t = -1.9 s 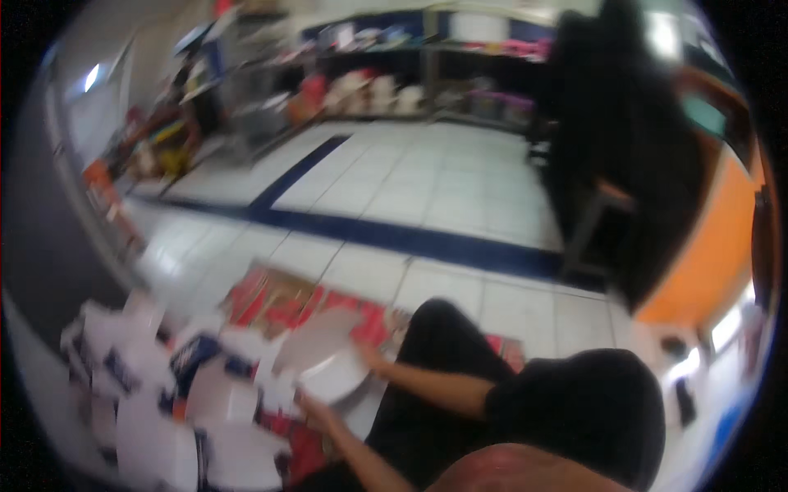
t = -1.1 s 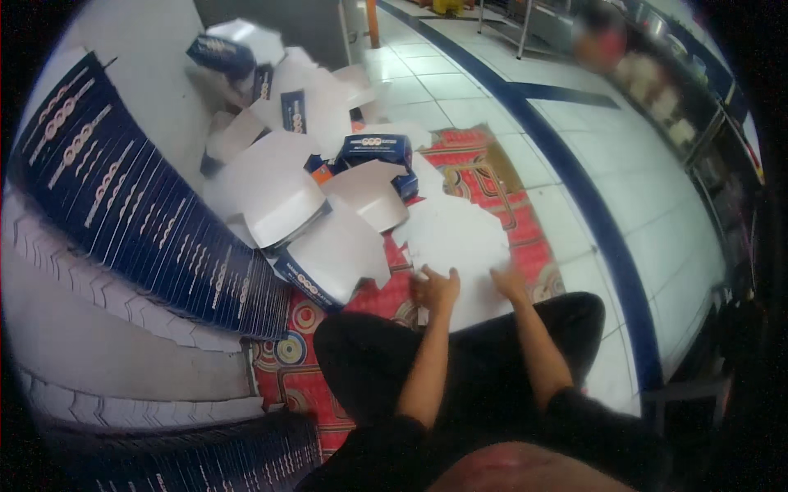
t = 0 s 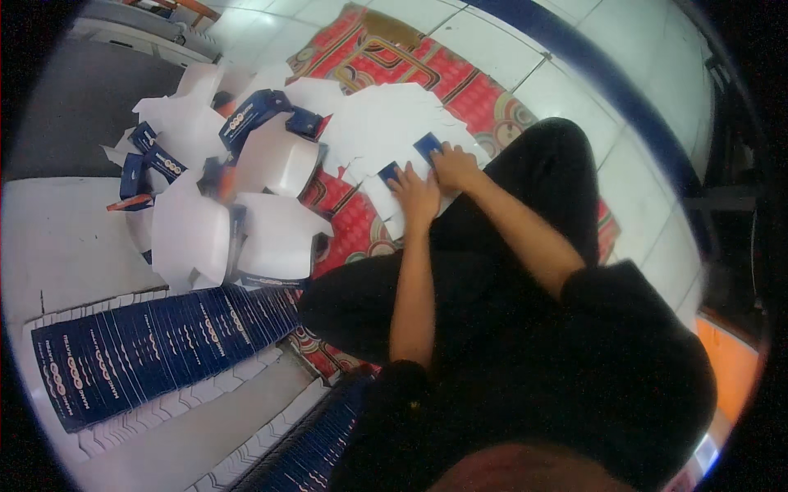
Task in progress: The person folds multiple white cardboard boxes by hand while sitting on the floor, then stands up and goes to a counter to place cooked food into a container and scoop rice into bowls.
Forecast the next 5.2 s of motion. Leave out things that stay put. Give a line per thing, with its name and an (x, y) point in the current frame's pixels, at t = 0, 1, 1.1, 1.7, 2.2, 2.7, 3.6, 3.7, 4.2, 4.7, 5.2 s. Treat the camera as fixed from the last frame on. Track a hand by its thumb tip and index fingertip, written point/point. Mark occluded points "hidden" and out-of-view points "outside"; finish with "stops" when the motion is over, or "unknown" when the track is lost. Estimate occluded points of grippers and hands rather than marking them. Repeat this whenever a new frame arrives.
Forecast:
white and navy cardboard food box: (404, 150) (393, 150) (396, 149) (383, 150) (384, 121) (373, 126) (386, 137) (381, 131) (370, 139) (365, 134) (389, 116)
left hand: (430, 167)/(405, 159) (417, 150)/(415, 148) (421, 149)/(420, 146) (428, 157)/(422, 147) (363, 154)/(373, 153) (361, 155)/(361, 145) (356, 156)/(374, 144) (358, 152)/(372, 141) (364, 153)/(378, 146) (379, 139)/(376, 143) (409, 136)/(397, 140)
right hand: (438, 173)/(436, 152) (444, 150)/(445, 144) (442, 153)/(441, 147) (435, 150)/(437, 143) (460, 119)/(459, 110) (435, 123)/(446, 98) (412, 204)/(405, 195) (410, 198)/(403, 187) (403, 199)/(398, 192) (412, 176)/(416, 167) (417, 168)/(427, 163)

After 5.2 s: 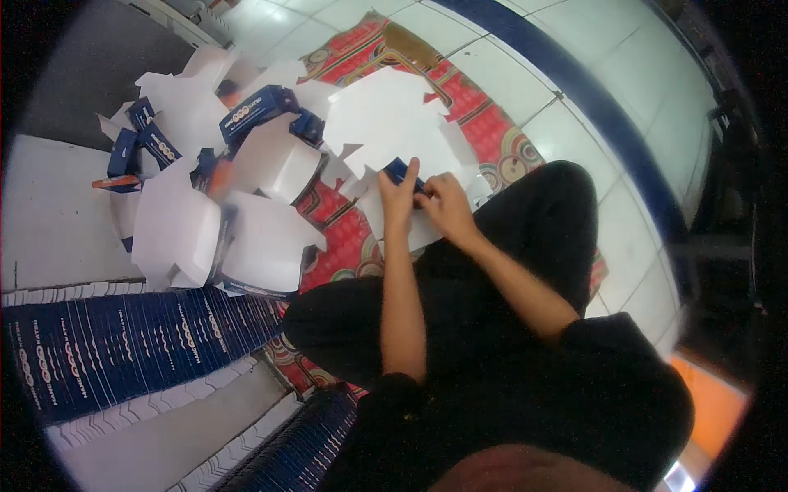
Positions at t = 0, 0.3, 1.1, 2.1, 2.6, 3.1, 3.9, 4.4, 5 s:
white and navy cardboard food box: (396, 133) (403, 133) (407, 149) (414, 163) (390, 173) (382, 189) (100, 77) (211, 130) (211, 130)
white and navy cardboard food box: hidden hidden hidden (406, 116) (406, 116) (406, 116) (406, 116) (406, 171) (396, 174)
left hand: (415, 157)/(400, 160) (412, 159)/(407, 156) (376, 175)/(374, 178) (416, 180)/(407, 179) (421, 170)/(427, 179) (413, 165)/(422, 171) (379, 181)/(355, 187) (402, 192)/(363, 186) (387, 194)/(367, 188)
right hand: (419, 192)/(429, 188) (419, 191)/(429, 188) (402, 199)/(401, 193) (448, 138)/(452, 138) (426, 159)/(432, 164) (419, 171)/(425, 163) (430, 130)/(437, 109) (453, 162)/(458, 156) (448, 154)/(451, 142)

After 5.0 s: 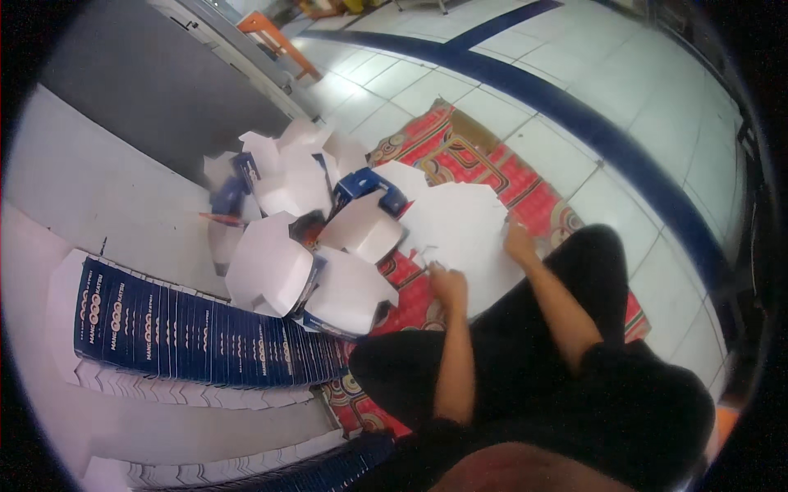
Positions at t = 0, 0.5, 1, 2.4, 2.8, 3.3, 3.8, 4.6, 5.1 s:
white and navy cardboard food box: (461, 240) (456, 237) (440, 249) (442, 235) (440, 243) (446, 226) (442, 221) (450, 206) (473, 226)
left hand: (459, 265)/(443, 259) (470, 259)/(447, 255) (490, 249)/(479, 248) (503, 249)/(504, 240) (501, 255)/(503, 245) (447, 249)/(452, 256) (467, 239)/(463, 237) (482, 236)/(474, 239) (446, 238)/(454, 240)
right hand: (512, 231)/(515, 221) (489, 263)/(497, 242) (504, 252)/(499, 240) (508, 260)/(512, 253) (509, 250)/(516, 247) (533, 230)/(532, 226) (527, 228)/(529, 221) (491, 256)/(497, 253) (491, 269)/(495, 263)

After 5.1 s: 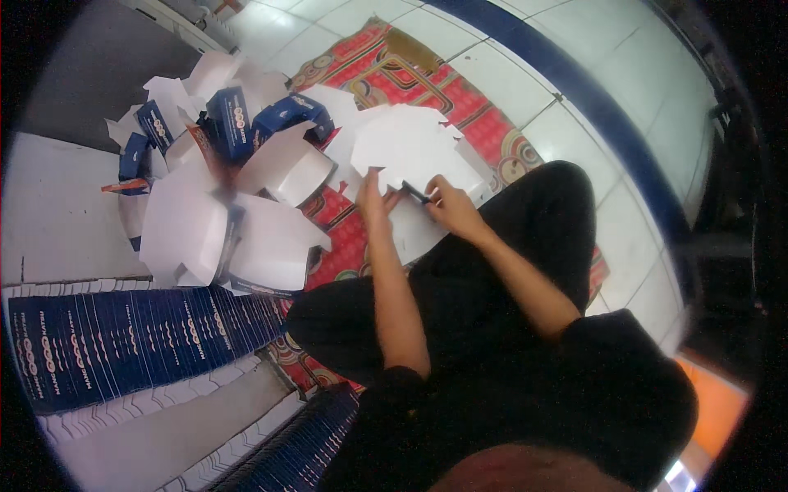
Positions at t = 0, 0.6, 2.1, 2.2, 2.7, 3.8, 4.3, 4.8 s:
white and navy cardboard food box: (416, 157) (441, 156) (396, 181) (396, 189) (398, 195) (410, 194) (157, 85) (121, 164)
left hand: (372, 165)/(382, 167) (396, 184)/(395, 183) (433, 177)/(438, 184) (432, 173)/(437, 182) (410, 251)/(392, 241) (382, 317)/(362, 308) (355, 383)/(340, 378) (421, 362)/(389, 362)
right hand: (429, 200)/(433, 192) (405, 194)/(404, 183) (434, 168)/(441, 165) (433, 172)/(443, 167) (453, 210)/(451, 205) (474, 163)/(456, 148) outside/(187, 26) (114, 111)/(131, 99)

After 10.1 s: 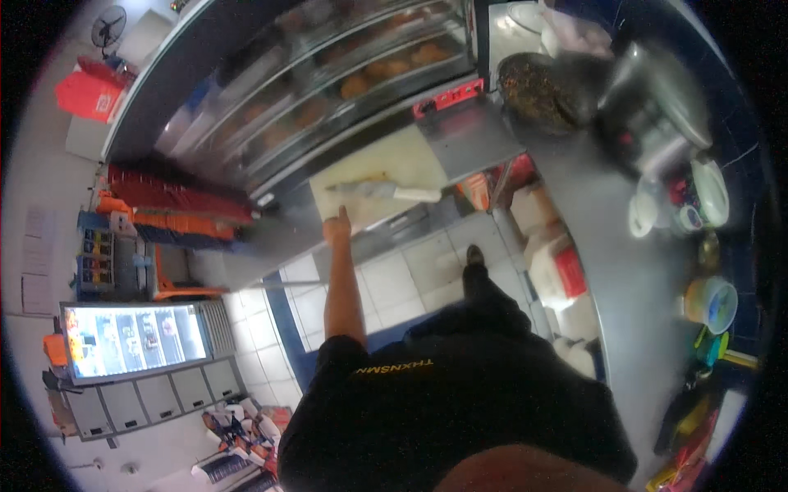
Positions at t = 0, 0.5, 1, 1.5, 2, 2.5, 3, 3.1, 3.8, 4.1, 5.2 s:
sliding glass door of the food warmer: (252, 129) (252, 129) (252, 129) (252, 129) (252, 129) (249, 122) (258, 112) (272, 106) (301, 91) (300, 88) (305, 77)
left hand: (344, 202)/(335, 214) (292, 162)/(293, 160) (444, 161)/(439, 146) (328, 238)/(342, 200) (203, 183)/(197, 186) (199, 170)/(194, 171) (238, 147)/(221, 140) (246, 141)/(231, 130) (278, 126)/(276, 122) (294, 132)/(291, 124) (273, 148)/(265, 133)
right hand: (533, 337)/(534, 333) (508, 193)/(510, 185) (472, 157)/(478, 155) (390, 294)/(393, 286) (529, 199)/(530, 194) (579, 213)/(587, 221) (579, 209)/(589, 218) (579, 207)/(589, 217) (583, 208)/(590, 214) (583, 213)/(590, 216) (578, 213)/(585, 219)

